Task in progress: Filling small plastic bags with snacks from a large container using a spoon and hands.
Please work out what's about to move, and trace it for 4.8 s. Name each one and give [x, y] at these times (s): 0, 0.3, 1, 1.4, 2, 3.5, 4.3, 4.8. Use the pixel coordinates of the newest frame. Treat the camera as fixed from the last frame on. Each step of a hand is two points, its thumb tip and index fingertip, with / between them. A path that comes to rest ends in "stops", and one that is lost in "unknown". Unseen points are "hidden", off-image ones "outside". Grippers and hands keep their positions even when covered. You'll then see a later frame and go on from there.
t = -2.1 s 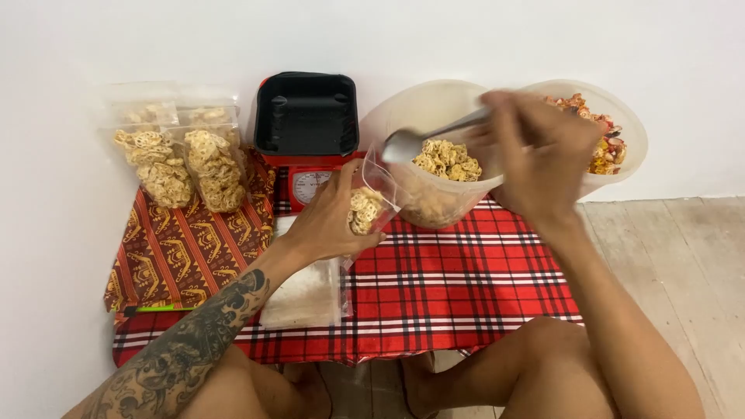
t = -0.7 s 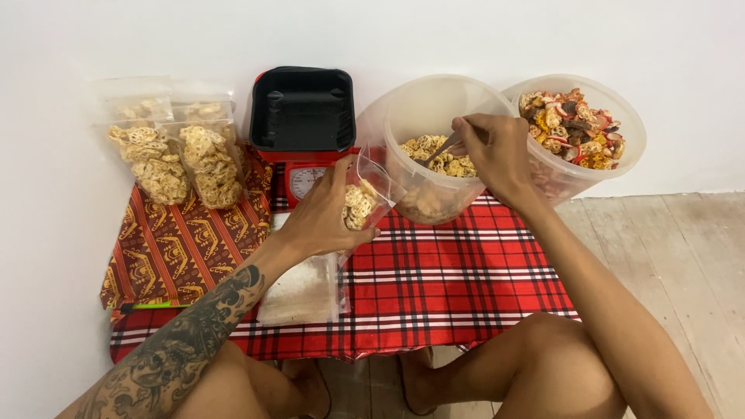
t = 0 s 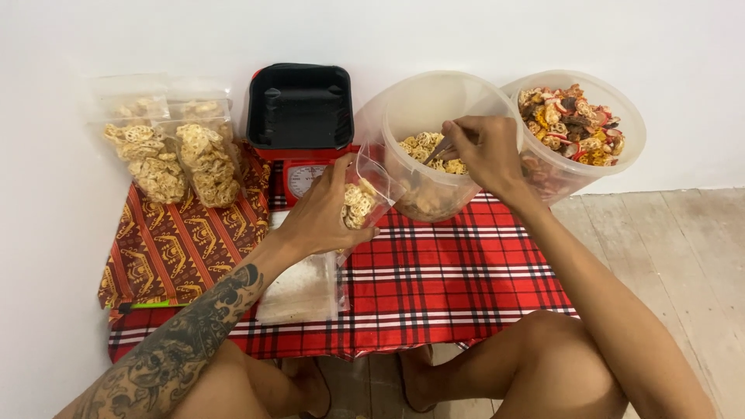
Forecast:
metal spoon: [438, 151] [459, 140] [436, 140] [385, 187] [380, 198] [462, 146] [438, 151] [438, 151]
clear zip bag partly filled with snacks: [362, 201] [363, 202] [371, 205] [372, 210] [374, 214] [373, 211] [372, 214] [375, 219]
left hand: [378, 233]/[360, 153] [378, 235]/[360, 156] [388, 237]/[365, 160] [401, 236]/[371, 168] [397, 226]/[357, 178] [384, 232]/[361, 173] [377, 236]/[357, 171] [346, 207]/[349, 202]
right hand: [446, 131]/[440, 136] [494, 109]/[480, 117] [478, 99]/[468, 108] [391, 171]/[382, 169] [389, 196]/[380, 196] [470, 125]/[471, 123] [452, 173]/[451, 163] [409, 211]/[406, 210]

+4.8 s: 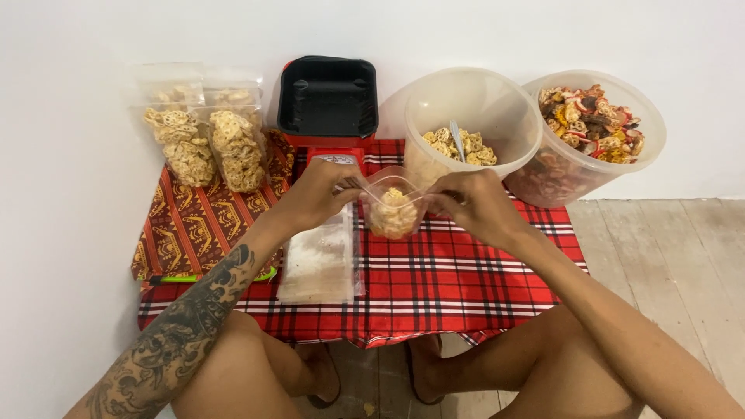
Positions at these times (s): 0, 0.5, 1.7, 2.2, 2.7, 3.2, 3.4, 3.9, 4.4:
left hand: [366, 194]/[369, 189] [385, 195]/[385, 191] [347, 180]/[359, 158] [368, 196]/[370, 159] [411, 242]/[411, 189] [407, 216]/[414, 182] [423, 227]/[426, 179] [420, 227]/[417, 164] [414, 213]/[416, 169]
right hand: [427, 200]/[424, 200] [431, 194]/[422, 195] [432, 193]/[427, 190] [441, 189]/[432, 189] [438, 184]/[430, 188] [423, 210]/[425, 183] [417, 202]/[422, 182] [418, 197]/[423, 179] [415, 197]/[417, 170]

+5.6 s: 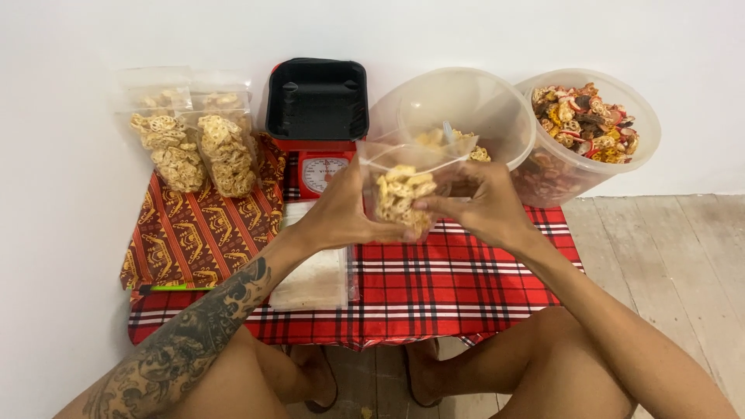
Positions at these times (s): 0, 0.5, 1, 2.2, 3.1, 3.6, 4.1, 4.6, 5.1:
metal spoon: [449, 137] [449, 137] [449, 137] [449, 137] [449, 137] [449, 137] [477, 137] [446, 124] [457, 138]
clear zip bag partly filled with snacks: [405, 191] [414, 175] [405, 193] [391, 205] [370, 200] stops
left hand: [410, 241]/[400, 154] [409, 230]/[403, 157] [387, 182]/[389, 185] [349, 189]/[355, 161] [388, 245]/[362, 143] [384, 242]/[367, 150] [389, 244]/[373, 153] [389, 243]/[368, 147] [387, 241]/[369, 146]
right hand: [417, 208]/[424, 181] [422, 209]/[427, 175] [427, 198]/[427, 195] [425, 202]/[416, 205] [445, 138]/[446, 139] [430, 146]/[445, 141] [465, 127]/[465, 131] [441, 123]/[442, 119] [465, 137]/[458, 131]

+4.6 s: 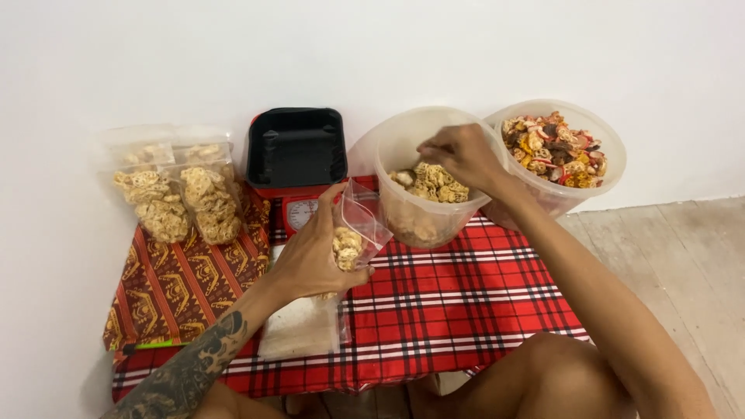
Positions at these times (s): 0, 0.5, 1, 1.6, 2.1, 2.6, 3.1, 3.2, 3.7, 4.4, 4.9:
metal spoon: [417, 166] [428, 182] [446, 189] [422, 184] [448, 189] [452, 186] [457, 179] [457, 178] [465, 165] [462, 173] [443, 193]
left hand: [374, 282]/[347, 189] [372, 281]/[348, 188] [370, 279]/[349, 185] [374, 279]/[353, 191] [377, 278]/[355, 193] [379, 277]/[358, 193] [381, 274]/[359, 189] stops
right hand: [418, 157]/[419, 154] [441, 171]/[434, 166] [448, 177]/[445, 173] [430, 172]/[424, 167] [458, 167]/[454, 167] [469, 156]/[464, 159] [494, 148]/[484, 150] [497, 147]/[488, 147] [508, 140]/[499, 140] [508, 140]/[500, 140] [455, 165]/[452, 171]

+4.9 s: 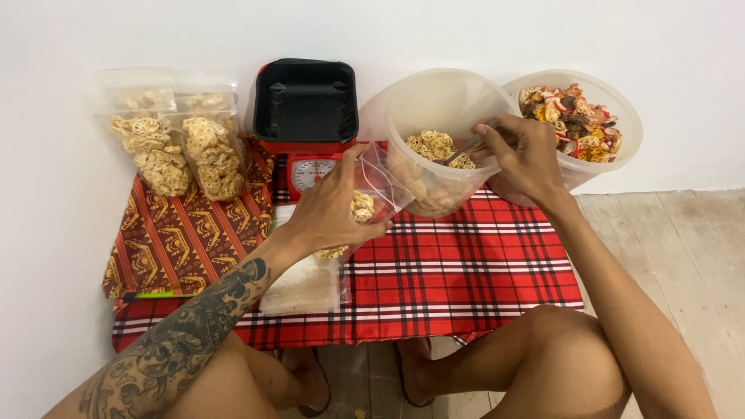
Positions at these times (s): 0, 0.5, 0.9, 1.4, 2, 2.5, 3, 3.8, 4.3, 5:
metal spoon: [463, 150] [464, 145] [486, 126] [417, 149] [462, 141] [450, 151] [452, 146] [451, 143] [428, 147] [437, 138]
right hand: [471, 129]/[467, 136] [488, 121]/[480, 126] [529, 98]/[520, 103] [432, 125]/[424, 127] [483, 116]/[478, 120] [462, 133]/[454, 137] [464, 132]/[456, 132] [465, 122]/[460, 125] [434, 135]/[426, 135] [448, 124]/[443, 123]

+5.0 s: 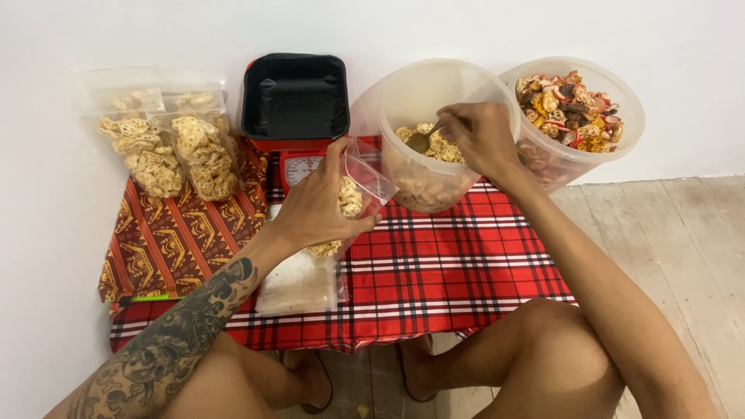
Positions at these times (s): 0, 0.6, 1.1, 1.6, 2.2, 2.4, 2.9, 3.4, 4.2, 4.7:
metal spoon: [432, 132] [436, 130] [467, 118] [438, 128] [481, 102] [475, 143] [480, 143] [484, 131] [455, 119] [413, 134]
left hand: [377, 226]/[353, 143] [376, 226]/[354, 143] [379, 225]/[357, 142] [385, 220]/[361, 138] [381, 217]/[350, 131] [381, 218]/[350, 133] [383, 218]/[353, 132] [382, 220]/[357, 135] [392, 219]/[358, 138] [390, 218]/[354, 135]
right hand: [443, 117]/[437, 116] [453, 109]/[445, 113] [505, 95]/[495, 96] [468, 102]/[458, 99] [512, 70]/[503, 76] [486, 120]/[479, 114] [482, 136]/[479, 135] [491, 115]/[486, 122] [489, 87]/[482, 91] [445, 113]/[439, 115]

